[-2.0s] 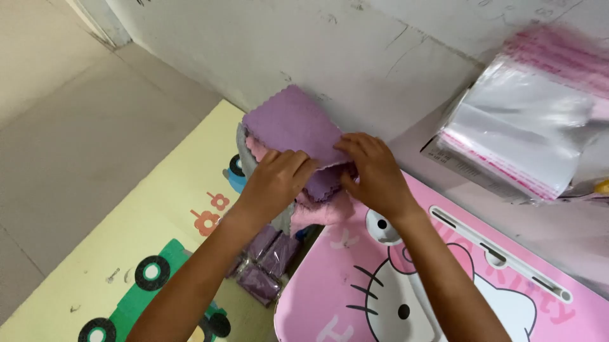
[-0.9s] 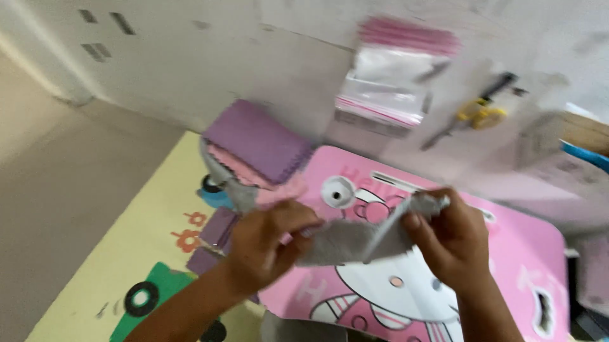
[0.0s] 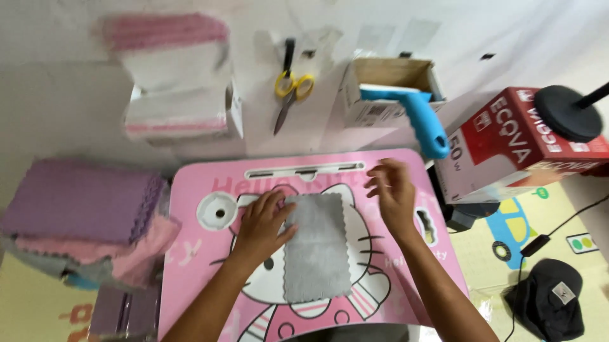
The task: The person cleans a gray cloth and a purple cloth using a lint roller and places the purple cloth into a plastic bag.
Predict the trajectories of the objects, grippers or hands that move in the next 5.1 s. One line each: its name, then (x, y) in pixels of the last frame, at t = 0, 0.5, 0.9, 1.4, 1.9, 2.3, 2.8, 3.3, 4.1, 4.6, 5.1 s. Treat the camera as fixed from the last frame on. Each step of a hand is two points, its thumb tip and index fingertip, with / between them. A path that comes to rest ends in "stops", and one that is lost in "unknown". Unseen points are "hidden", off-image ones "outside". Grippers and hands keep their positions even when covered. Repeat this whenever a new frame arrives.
blue lint roller: (412, 103) (411, 110) (432, 153) (349, 298) (320, 201) (344, 272) (318, 234) (322, 246) (299, 212) (330, 279) (324, 243)
left hand: (294, 225)/(293, 206) (292, 233)/(287, 203) (295, 237)/(285, 202) (295, 233)/(285, 198) (280, 216)/(279, 195) (288, 223)/(280, 196) (267, 214)/(272, 194) (278, 218)/(275, 195) (261, 205)/(258, 188) (282, 223)/(279, 201) (281, 227)/(277, 196)
right hand: (379, 172)/(382, 160) (425, 112)/(405, 94) (432, 207)/(434, 178) (357, 332)/(351, 316) (327, 215)/(319, 201) (356, 295)/(346, 284) (329, 253)/(318, 244) (334, 267)/(324, 258) (308, 227)/(300, 216) (341, 301)/(335, 291) (326, 271)/(324, 249)

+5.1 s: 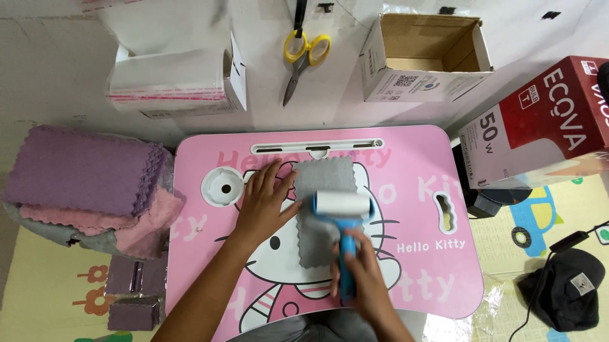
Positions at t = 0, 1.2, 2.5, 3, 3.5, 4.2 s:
blue lint roller: (344, 223) (340, 217) (350, 189) (368, 257) (338, 216) (357, 260)
left hand: (299, 202)/(294, 169) (287, 188)/(288, 165) (300, 204)/(296, 176) (302, 203)/(297, 175) (291, 193)/(287, 170) (303, 205)/(295, 172)
right hand: (345, 254)/(344, 229) (350, 239)/(340, 227) (352, 216)/(351, 192) (378, 288)/(373, 271) (350, 238)/(338, 223) (371, 289)/(362, 271)

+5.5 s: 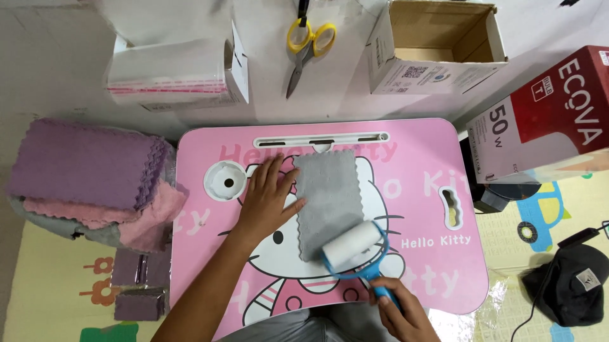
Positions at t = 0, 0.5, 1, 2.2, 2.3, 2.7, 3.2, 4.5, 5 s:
blue lint roller: (367, 269) (329, 223) (362, 273) (356, 260) (357, 277) (351, 197) (360, 229) (465, 67) (463, 68)
left hand: (304, 199)/(295, 170) (288, 186)/(292, 169) (300, 192)/(293, 167) (292, 188)/(289, 166) (293, 189)/(290, 167) (295, 188)/(293, 167) (296, 189)/(293, 167) (297, 198)/(296, 175) (297, 195)/(296, 173)
right hand: (382, 297)/(369, 287) (342, 243)/(329, 233) (378, 296)/(365, 285) (363, 287)/(358, 273) (364, 307)/(357, 291) (351, 229)/(351, 204) (364, 259)/(357, 240) (481, 104)/(471, 64) (562, 67)/(498, 31)

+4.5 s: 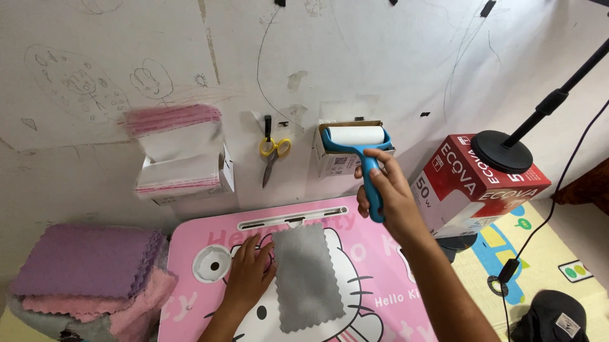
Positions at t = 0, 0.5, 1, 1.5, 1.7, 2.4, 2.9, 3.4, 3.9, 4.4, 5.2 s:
left hand: (275, 266)/(272, 244) (274, 263)/(271, 242) (280, 260)/(278, 238) (271, 234)/(270, 224) (272, 232)/(271, 229) (272, 228)/(274, 225) (278, 277)/(279, 274) (275, 309)/(278, 304) (275, 306)/(279, 305) (278, 306)/(276, 307) (283, 310)/(286, 309)
right hand: (373, 171)/(364, 150) (399, 148)/(376, 132) (335, 227)/(331, 217) (314, 226)/(313, 217) (314, 226)/(314, 221) (320, 224)/(316, 214) (332, 270)/(328, 265) (334, 300)/(332, 291) (336, 295)/(331, 291) (336, 294)/(332, 291) (330, 297)/(324, 295)

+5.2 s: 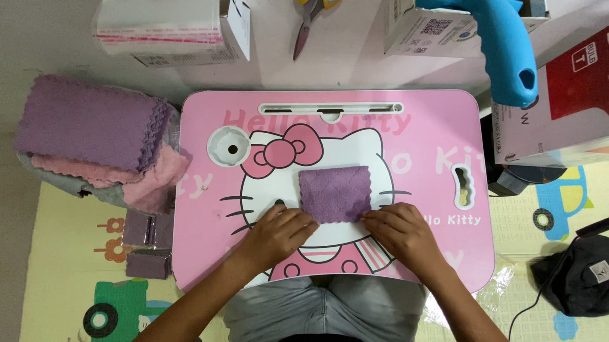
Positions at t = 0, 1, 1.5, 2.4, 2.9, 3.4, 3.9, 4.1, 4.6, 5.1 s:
blue lint roller: (490, 13) (490, 13) (490, 13) (484, 20) (525, 16) (366, 229) (358, 215) (358, 178) (371, 224) (363, 209)
left hand: (309, 226)/(313, 226) (304, 184)/(305, 161) (310, 200)/(305, 156) (313, 214)/(313, 160) (313, 216)/(312, 161) (317, 210)/(313, 155) (313, 211)/(310, 156) stops
right hand: (367, 223)/(360, 219) (320, 244)/(315, 221) (308, 241)/(306, 216) outside (547, 85)/(563, 15) (373, 269)/(370, 242) (359, 246)/(357, 223) (361, 208)/(362, 181) (381, 255)/(375, 232) (384, 235)/(369, 212)

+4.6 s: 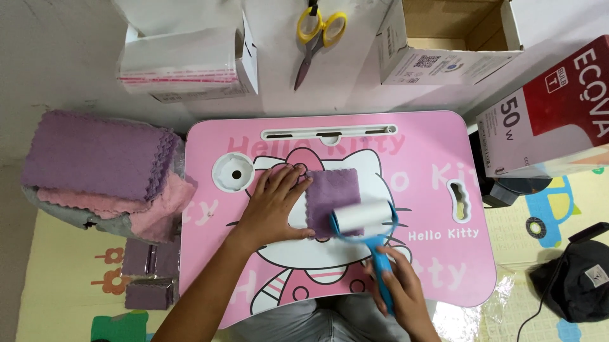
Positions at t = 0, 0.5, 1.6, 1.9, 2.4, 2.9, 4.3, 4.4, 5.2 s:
blue lint roller: (372, 240) (363, 226) (362, 249) (357, 192) (377, 251) (351, 210) (354, 212) (362, 229) (359, 192)
left hand: (313, 232)/(308, 178) (314, 233)/(306, 177) (308, 227)/(308, 180) (309, 227)/(308, 179) (310, 227)/(308, 179) (301, 208)/(309, 174) (311, 226)/(298, 168) (311, 227)/(304, 169) (312, 229)/(310, 179)
right hand: (384, 271)/(376, 248) (385, 251)/(370, 229) (369, 278)/(364, 255) (361, 219)/(360, 195) (393, 280)/(383, 257) (375, 221)/(358, 216) (367, 233)/(356, 217) (377, 253)/(366, 238) (367, 217)/(360, 199)

